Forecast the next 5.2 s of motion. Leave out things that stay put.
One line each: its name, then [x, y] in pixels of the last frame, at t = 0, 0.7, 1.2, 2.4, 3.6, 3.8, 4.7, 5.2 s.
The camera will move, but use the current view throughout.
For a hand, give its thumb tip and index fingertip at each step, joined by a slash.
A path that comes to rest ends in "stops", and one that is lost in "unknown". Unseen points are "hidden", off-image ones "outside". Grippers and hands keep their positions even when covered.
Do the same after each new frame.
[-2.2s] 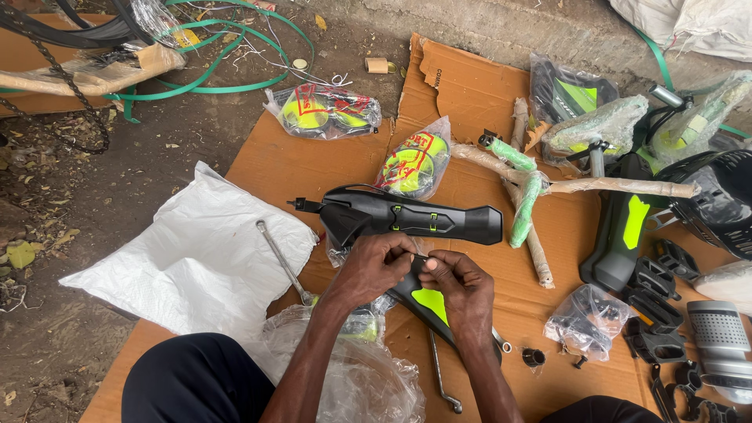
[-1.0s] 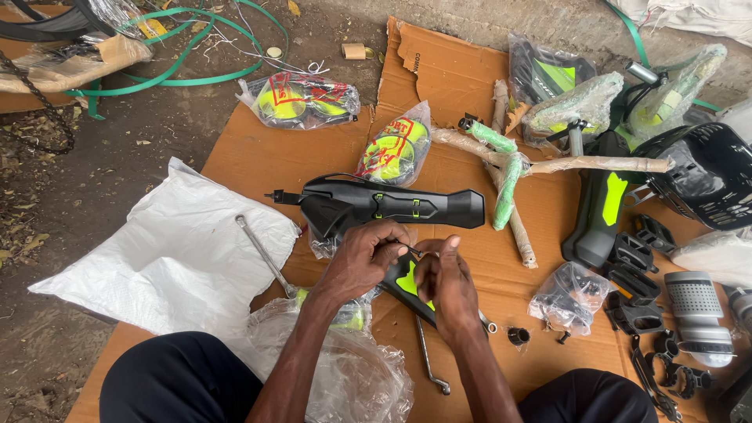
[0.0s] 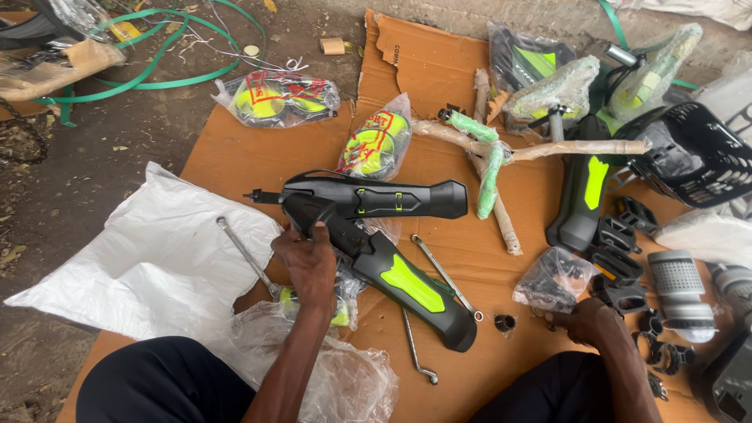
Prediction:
long black mudguard with neon green patch: [374, 260] [376, 255] [138, 161] [222, 167] [221, 159] [216, 164] [242, 166] [238, 170]
yellow screwdriver with green handle: hidden hidden [378, 269] [340, 291] [331, 276] [331, 287] [336, 291] [341, 285]
left hand: [321, 221]/[299, 230] [350, 231]/[350, 244] [136, 153]/[143, 149] [288, 185]/[271, 164] [289, 191]/[275, 160] [285, 192]/[270, 161] [294, 203]/[286, 179] [278, 183]/[268, 171]
right hand: [547, 318]/[577, 335] [637, 291]/[625, 298] [572, 277]/[567, 276] [371, 364]/[384, 318] [354, 347]/[365, 304] [342, 342]/[358, 300] [336, 337]/[352, 321] [341, 335]/[355, 304]

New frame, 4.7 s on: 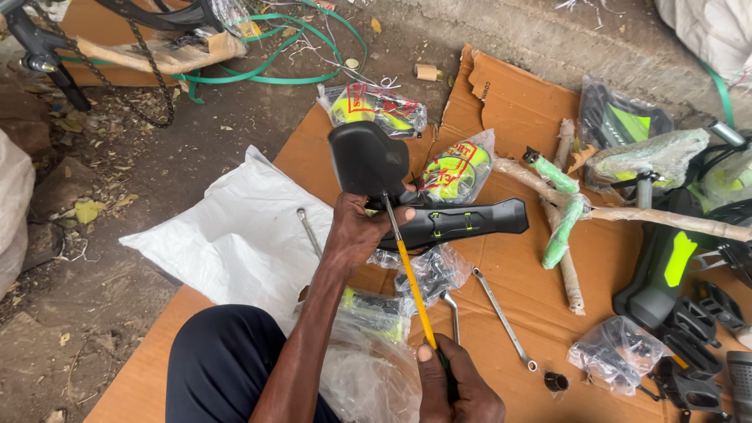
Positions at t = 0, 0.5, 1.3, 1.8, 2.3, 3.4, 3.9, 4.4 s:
long black mudguard with neon green patch: [376, 170] [370, 172] [358, 152] [373, 158] [405, 168] [627, 300] [749, 303] [729, 245]
yellow screwdriver with green handle: [418, 303] [422, 299] [412, 293] [419, 296] [407, 305] [441, 340] stops
left hand: [413, 213]/[409, 189] [401, 191]/[395, 180] [394, 184]/[384, 171] [401, 192]/[394, 179] [421, 203]/[413, 184] [457, 241]/[457, 241] [422, 227]/[424, 226] [423, 225]/[425, 225]
right hand: [423, 347]/[437, 336] [428, 346]/[445, 320] [430, 339]/[426, 328] [437, 338]/[440, 324] [435, 343]/[416, 365] [575, 387]/[632, 368] [665, 339]/[717, 354] [668, 284]/outside

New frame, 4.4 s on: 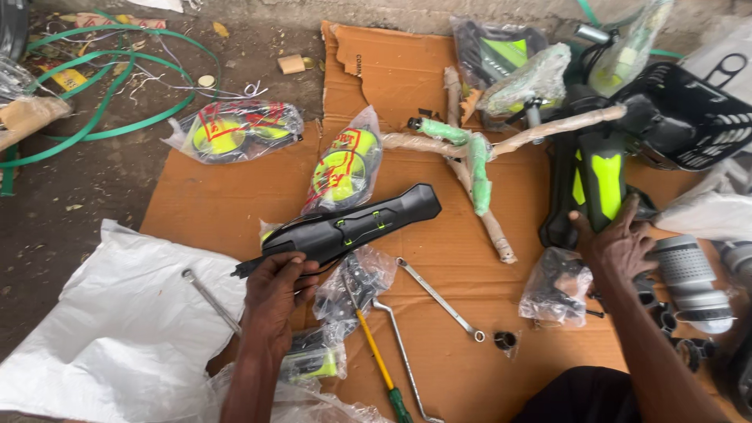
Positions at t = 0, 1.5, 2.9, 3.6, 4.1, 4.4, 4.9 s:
long black mudguard with neon green patch: [600, 170] [595, 205] stops
short black and neon green mudguard with bracket: [347, 228] [362, 244] [267, 256] stops
yellow screwdriver with green handle: [376, 352] [402, 379] [419, 415] stops
left hand: [298, 261]/[302, 259] [319, 299]/[309, 288] [364, 328]/[373, 302] [369, 319]/[376, 308] [366, 322]/[371, 309] [365, 325]/[375, 313] [366, 330]/[371, 328]
right hand: [567, 220]/[637, 195] outside/[427, 406] [380, 307]/[375, 288] [388, 299]/[375, 289] [387, 303]/[374, 290] [390, 306]/[377, 293] [386, 323]/[377, 297]

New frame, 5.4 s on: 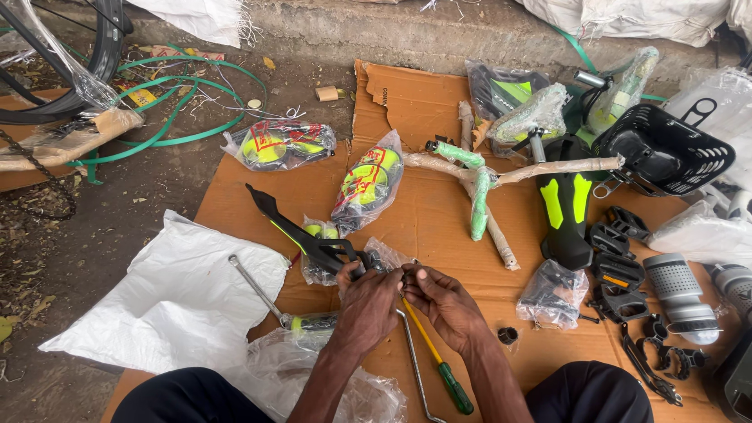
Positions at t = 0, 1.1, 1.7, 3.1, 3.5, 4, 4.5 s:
short black and neon green mudguard with bracket: [305, 240] [284, 248] [270, 249] [268, 244] [252, 239] [300, 185] [370, 215]
yellow screwdriver with green handle: [432, 350] [432, 350] [432, 350] [432, 350] [425, 337] [418, 344] [438, 336]
left hand: [391, 295]/[398, 276] [404, 279]/[400, 275] [409, 284]/[401, 283] [354, 290]/[335, 258] [321, 278]/[317, 262] [292, 226]/[284, 216] [349, 230]/[332, 217]
right hand: [417, 278]/[405, 270] [423, 277]/[420, 270] [417, 287]/[418, 277] [579, 301]/[559, 297] [434, 352]/[447, 343] [421, 365]/[431, 350] [437, 348]/[425, 336]

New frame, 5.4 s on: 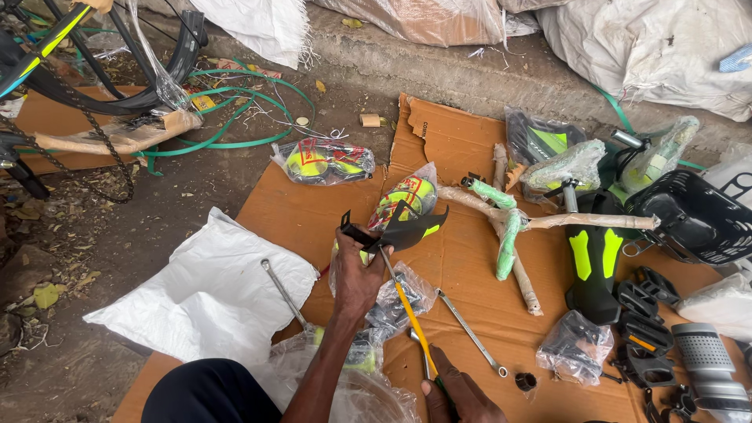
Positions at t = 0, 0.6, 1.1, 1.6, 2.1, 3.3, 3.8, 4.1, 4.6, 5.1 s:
short black and neon green mudguard with bracket: [402, 230] [405, 236] [404, 239] [395, 235] [393, 236] [393, 238] [394, 237] [393, 241] [379, 226] [440, 315]
yellow screwdriver with green handle: [417, 329] [414, 336] [401, 338] [402, 338] [414, 333] [408, 338] [406, 337] [403, 340] [415, 335] hidden
left hand: [391, 248]/[367, 236] [394, 255]/[367, 238] [388, 257]/[361, 242] [385, 253]/[343, 226] [381, 254]/[330, 225] [379, 258]/[336, 231] [378, 256]/[343, 232] [376, 259]/[344, 237] [357, 241]/[305, 222] [400, 267]/[403, 238]
right hand: [425, 379]/[438, 342] [418, 376]/[433, 346] [409, 378]/[416, 369] [412, 373]/[416, 363] [421, 379]/[433, 344] [418, 391]/[427, 347] [416, 389]/[425, 348] [411, 379]/[420, 355] [412, 378]/[424, 362] [454, 381]/[505, 333]

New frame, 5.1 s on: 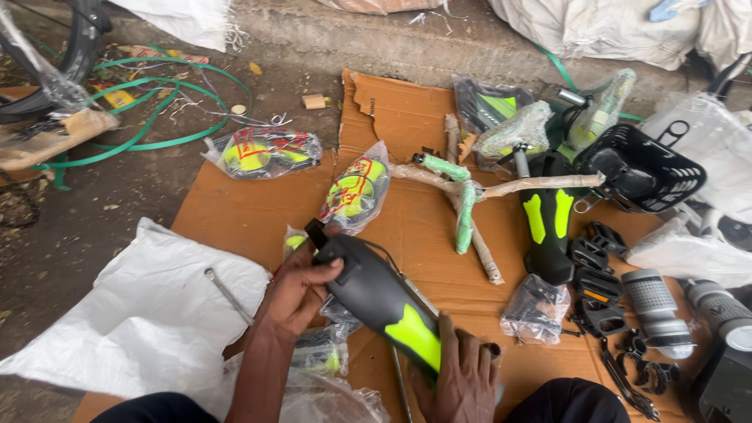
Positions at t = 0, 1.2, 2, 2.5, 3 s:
short black and neon green mudguard with bracket: [385, 301] [510, 314] [415, 364] [569, 203] [547, 195]
paper-wrapped handlebar with green-wrapped stem: [484, 193] [451, 201] [403, 228] [393, 231] [399, 232]
left hand: [336, 259]/[340, 227] [337, 250]/[351, 255] [321, 253]/[383, 263] [362, 266]/[377, 270] [390, 284]/[392, 273]
right hand: [408, 363]/[452, 309] [503, 377]/[519, 332] [479, 417]/[472, 371] [549, 239]/[591, 220] [535, 219]/[571, 197]

